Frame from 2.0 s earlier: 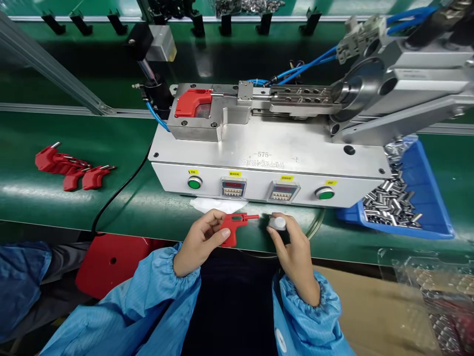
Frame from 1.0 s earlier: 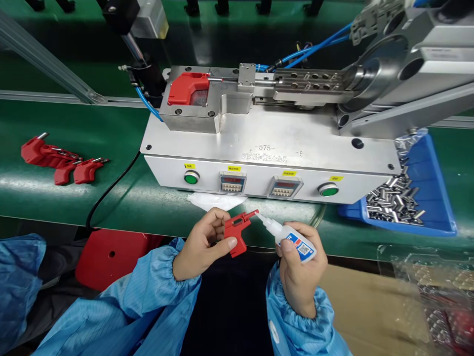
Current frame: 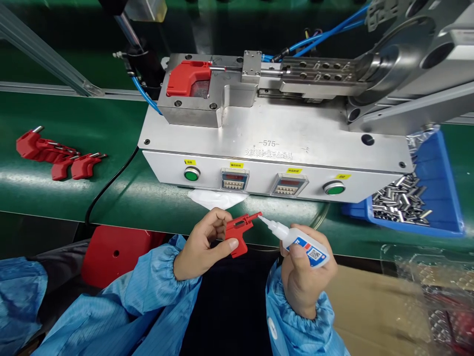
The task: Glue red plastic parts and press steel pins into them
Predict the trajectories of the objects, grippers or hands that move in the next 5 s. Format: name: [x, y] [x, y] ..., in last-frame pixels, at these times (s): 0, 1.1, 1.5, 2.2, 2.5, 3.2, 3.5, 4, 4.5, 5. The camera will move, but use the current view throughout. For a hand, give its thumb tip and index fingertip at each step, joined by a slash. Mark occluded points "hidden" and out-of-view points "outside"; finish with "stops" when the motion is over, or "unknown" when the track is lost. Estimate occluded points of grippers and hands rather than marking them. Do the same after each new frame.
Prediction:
white glue bottle: [302, 246] [303, 245] [301, 245] [299, 247] [299, 247] [299, 248] [299, 248] [300, 232] [286, 227] [286, 227]
red pistol-shaped plastic part: [238, 232] [238, 233] [238, 233] [236, 236] [235, 237] [237, 231] [236, 235] [231, 229] [217, 227] [220, 225]
left hand: [239, 237]/[233, 229] [239, 238]/[233, 229] [240, 238]/[234, 228] [239, 239]/[233, 230] [236, 238]/[233, 231] [237, 240]/[234, 228] [239, 241]/[232, 230] [233, 231]/[228, 224] [217, 225]/[213, 218] [220, 226]/[219, 214]
right hand: [292, 238]/[289, 228] [291, 238]/[288, 226] [289, 239]/[289, 227] [290, 241]/[288, 229] [289, 242]/[287, 229] [289, 243]/[288, 230] [289, 244]/[287, 231] [287, 231]/[293, 223] [296, 255]/[308, 234] [382, 190]/[381, 191]

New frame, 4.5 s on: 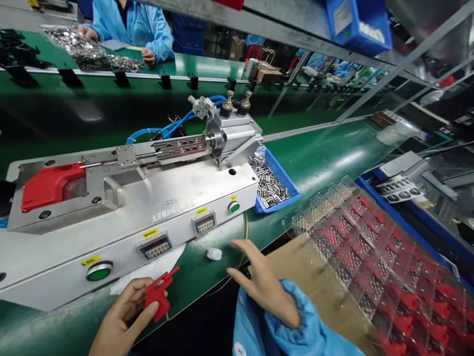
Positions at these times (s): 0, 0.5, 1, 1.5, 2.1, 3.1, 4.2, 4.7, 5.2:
red pistol-shaped plastic part: [159, 294] [158, 290] [161, 277] [160, 274] [152, 272] [77, 148] [42, 160] stops
red pistol-shaped plastic part: [48, 185] [48, 185] [48, 185] [48, 185] [39, 164] [167, 186] stops
small steel pin: hidden hidden [255, 152] [94, 143] hidden hidden hidden hidden hidden
left hand: [155, 293]/[152, 285] [156, 292]/[156, 277] [160, 284]/[163, 268] [161, 282]/[163, 262] [151, 273]/[165, 249] [65, 154]/[72, 150] [52, 256]/[58, 238] [110, 241]/[109, 234] [92, 256]/[100, 249]
right hand: [230, 265]/[229, 243] [256, 186]/[256, 187] [252, 148]/[255, 149] [97, 139]/[104, 150] [68, 149]/[66, 157] [223, 215]/[211, 203] unknown

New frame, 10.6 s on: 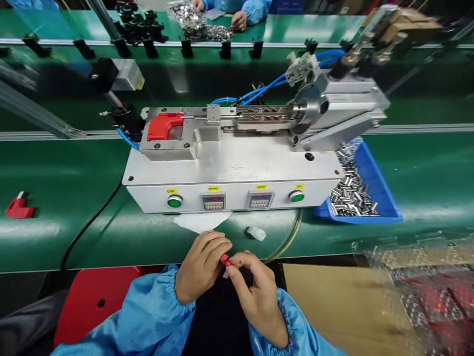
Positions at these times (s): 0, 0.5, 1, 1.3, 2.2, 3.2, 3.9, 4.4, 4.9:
white glue bottle: [256, 233] [256, 233] [285, 244] [285, 252] [273, 233] [272, 235] [267, 228] stops
red pistol-shaped plastic part: [225, 261] [210, 254] [213, 247] [214, 244] [214, 245] [215, 244] [213, 241] [211, 246] [212, 248]
left hand: [225, 254]/[235, 243] [214, 255]/[219, 244] unknown
right hand: [231, 262]/[229, 266] [266, 246]/[272, 230] [290, 248]/[275, 230] [286, 246]/[275, 236] [271, 221]/[265, 222] [268, 225]/[269, 225] [265, 231]/[268, 225] [263, 240]/[266, 227] [381, 223]/[368, 224]

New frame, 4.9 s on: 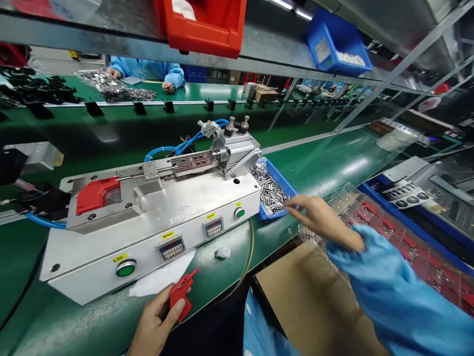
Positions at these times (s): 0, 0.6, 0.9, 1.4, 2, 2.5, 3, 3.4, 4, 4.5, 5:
red pistol-shaped plastic part: [94, 194] [94, 194] [94, 194] [94, 194] [53, 156] [185, 188] [186, 193] stops
red pistol-shaped plastic part: [181, 295] [186, 288] [188, 275] [189, 257] [189, 260] [172, 279] [94, 172] [110, 172] [91, 190] stops
small steel pin: hidden [276, 184] [227, 176] [124, 160] hidden hidden hidden hidden hidden hidden hidden
left hand: [184, 296]/[188, 286] [187, 289]/[194, 281] [190, 280]/[193, 274] [194, 272]/[193, 267] [191, 277]/[191, 262] [171, 279]/[178, 259] [72, 168]/[94, 161] [96, 174]/[105, 174] [106, 256]/[113, 259] [119, 257]/[115, 269] [148, 252]/[149, 254]
right hand: [285, 207]/[281, 211] [276, 183]/[274, 184] [195, 169]/[195, 174] [131, 158]/[134, 165] [85, 144]/[94, 153] [192, 179]/[196, 184] [201, 193]/[203, 194] [222, 199]/[221, 200] [244, 208]/[248, 213] [240, 201]/[246, 204] [236, 203]/[240, 204]

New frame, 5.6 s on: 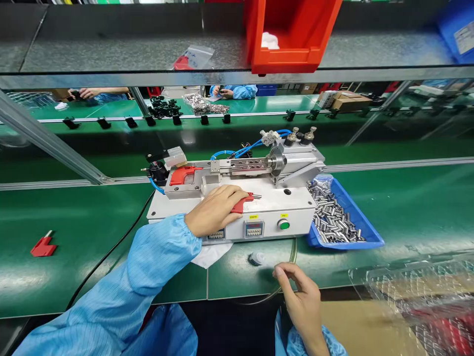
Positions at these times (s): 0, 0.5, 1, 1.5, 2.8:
red pistol-shaped plastic part: [241, 203] [228, 274] [233, 281] [225, 282] [222, 284]
left hand: [239, 212]/[249, 197] [225, 291]/[236, 270] [235, 303]/[241, 271] [232, 305]/[236, 270] [209, 261]/[234, 284]
right hand: [276, 264]/[274, 273] [244, 278]/[246, 259] [250, 274]/[249, 268] [244, 272]/[243, 270] [241, 272]/[239, 274]

